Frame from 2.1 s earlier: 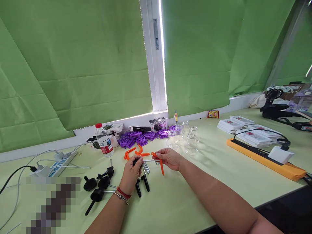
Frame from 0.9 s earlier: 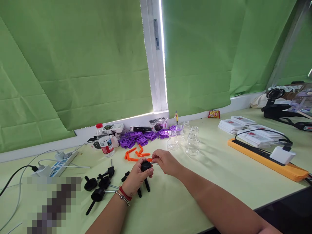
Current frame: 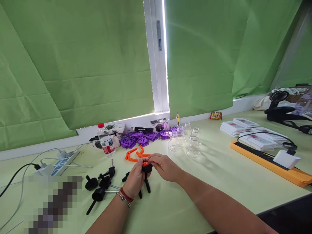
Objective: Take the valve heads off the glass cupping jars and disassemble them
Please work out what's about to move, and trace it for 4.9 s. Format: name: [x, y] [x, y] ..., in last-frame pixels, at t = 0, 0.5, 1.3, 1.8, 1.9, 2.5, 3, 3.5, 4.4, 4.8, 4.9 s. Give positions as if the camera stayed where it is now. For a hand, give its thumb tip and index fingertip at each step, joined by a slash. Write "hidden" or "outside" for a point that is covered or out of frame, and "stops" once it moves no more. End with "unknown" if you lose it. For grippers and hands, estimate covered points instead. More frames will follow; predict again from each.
black valve head with metal rod: [147, 168] [134, 161] [132, 161] [133, 161] [133, 161] [133, 161] [133, 161] [137, 162] [157, 175] stops
orange bent lever: [146, 164] [139, 156] [138, 156] [139, 156] [139, 156] [139, 156] [139, 156] [143, 156] [163, 170] stops
long silver bolt: [149, 168] [149, 168] [149, 168] [149, 168] [149, 168] [149, 168] [152, 166] [159, 162] [155, 162] stops
left hand: [142, 158]/[151, 161] [132, 154]/[135, 155] [130, 154]/[133, 155] [131, 155]/[134, 155] [131, 155]/[134, 156] [131, 155]/[134, 156] [131, 154]/[134, 155] [135, 154]/[139, 156] [155, 164]/[161, 168] stops
right hand: [153, 163]/[146, 165] [157, 157]/[151, 151] [152, 173]/[152, 177] [153, 173]/[152, 177] [153, 173]/[152, 177] [153, 173]/[151, 173] [156, 167]/[152, 166] [158, 155]/[159, 153] [156, 155]/[156, 154] stops

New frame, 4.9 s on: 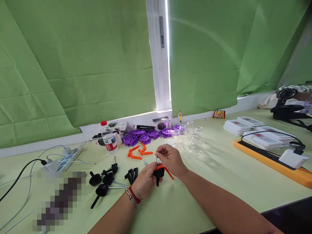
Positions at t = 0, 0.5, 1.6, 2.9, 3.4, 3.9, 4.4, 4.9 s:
black valve head with metal rod: [159, 172] [155, 171] [144, 160] [145, 163] [140, 162] [135, 162] [137, 161] [138, 161]
orange bent lever: [164, 168] [154, 165] [147, 153] [149, 157] [144, 158] [138, 158] [140, 158] [139, 154]
long silver bolt: [156, 160] hidden [147, 169] [149, 170] hidden hidden hidden hidden
black tube handle: [149, 182] [149, 182] [149, 182] [149, 182] [148, 179] [150, 168] [154, 164] [154, 166]
left hand: [157, 162]/[163, 166] [153, 160]/[157, 166] [142, 155]/[146, 154] [151, 160]/[151, 162] unknown
right hand: [157, 154]/[158, 153] [154, 160]/[153, 161] [155, 161]/[154, 162] [151, 171]/[154, 176] [145, 187]/[154, 183] [153, 173]/[156, 173] [156, 168]/[158, 168] [155, 169]/[156, 173]

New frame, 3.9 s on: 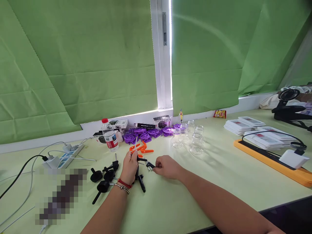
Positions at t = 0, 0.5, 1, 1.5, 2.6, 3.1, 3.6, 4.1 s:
black valve head with metal rod: [136, 159] [138, 159] [139, 158] [140, 158] [140, 149] [139, 151] [140, 152] [143, 153]
orange bent lever: [139, 156] [141, 155] [140, 152] [141, 152] [138, 148] [137, 147] [139, 147] hidden
black tube handle: [152, 166] [156, 162] [155, 164] [155, 162] [153, 157] [152, 158] [153, 159] [154, 161]
left hand: [139, 150]/[138, 156] [141, 151]/[141, 156] [144, 152]/[143, 155] [149, 161]/[144, 156] [143, 152]/[142, 144] [143, 152]/[141, 146] [147, 155]/[140, 144] [159, 169]/[144, 147]
right hand: [154, 170]/[157, 171] [157, 166]/[159, 166] [156, 167]/[157, 171] [157, 165]/[158, 169] [154, 160]/[153, 164] [151, 159]/[151, 164] [151, 158]/[152, 165] [151, 160]/[153, 168]

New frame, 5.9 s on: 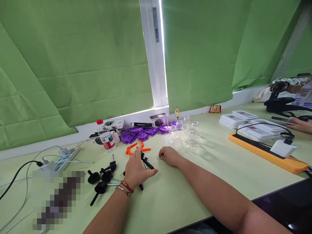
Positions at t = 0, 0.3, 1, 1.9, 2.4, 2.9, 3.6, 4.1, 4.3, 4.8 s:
black valve head with metal rod: [142, 155] [142, 156] [143, 157] [144, 159] [144, 160] stops
small silver screw: [159, 157] [159, 158] [159, 158] [150, 162] [149, 164] hidden hidden hidden hidden hidden
left hand: [155, 169]/[143, 147] [155, 170]/[143, 148] [157, 171]/[144, 149] [156, 173]/[144, 150] [155, 175]/[148, 151] [155, 177]/[149, 152] [154, 180]/[150, 154] [154, 177]/[148, 154] [154, 176]/[148, 154] [153, 175]/[147, 156]
right hand: [161, 158]/[159, 158] [163, 158]/[160, 158] [163, 157]/[160, 158] [154, 164]/[150, 164] [151, 165]/[148, 167] [152, 166]/[148, 168] [149, 169]/[151, 170] [150, 167]/[149, 168] stops

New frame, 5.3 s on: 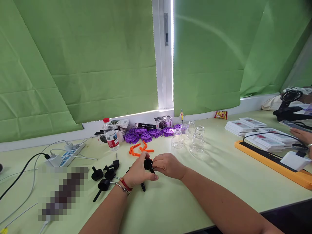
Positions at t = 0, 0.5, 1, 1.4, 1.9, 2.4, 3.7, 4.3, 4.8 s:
black valve head with metal rod: [148, 163] [147, 163] [147, 163] [147, 163] [147, 164] [146, 163] [144, 156] stops
black tube handle: [152, 169] [151, 169] [151, 169] [151, 169] [152, 169] [151, 168] [151, 167] [150, 161] [151, 160]
left hand: [156, 178]/[151, 160] [156, 176]/[150, 161] [157, 177]/[150, 161] [157, 177]/[151, 161] [156, 177]/[150, 161] [155, 175]/[150, 161] [157, 174]/[152, 160] [159, 172]/[150, 154] [159, 170]/[150, 149]
right hand: [153, 168]/[154, 170] [154, 168]/[155, 170] [153, 167]/[153, 170] [153, 168]/[153, 170] [154, 169]/[153, 171] [153, 169]/[151, 168] [153, 161]/[154, 162] [151, 167]/[154, 166] [154, 166]/[155, 166]

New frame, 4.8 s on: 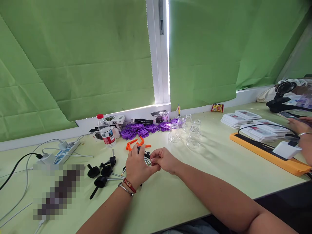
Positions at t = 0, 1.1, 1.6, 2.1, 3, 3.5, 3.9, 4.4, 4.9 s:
black valve head with metal rod: [140, 150] [141, 151] [142, 151] [140, 151] [142, 152] [143, 155] [143, 154] [144, 156] [145, 157]
black tube handle: [148, 156] [148, 155] [148, 156] [150, 158] [151, 160] stops
left hand: [156, 165]/[146, 145] [156, 164]/[141, 146] stops
right hand: [150, 162]/[151, 162] [151, 162]/[151, 161] [151, 161]/[150, 163] [150, 155]/[151, 156] [149, 158]/[149, 158] [148, 157]/[148, 160] [148, 157]/[146, 161] stops

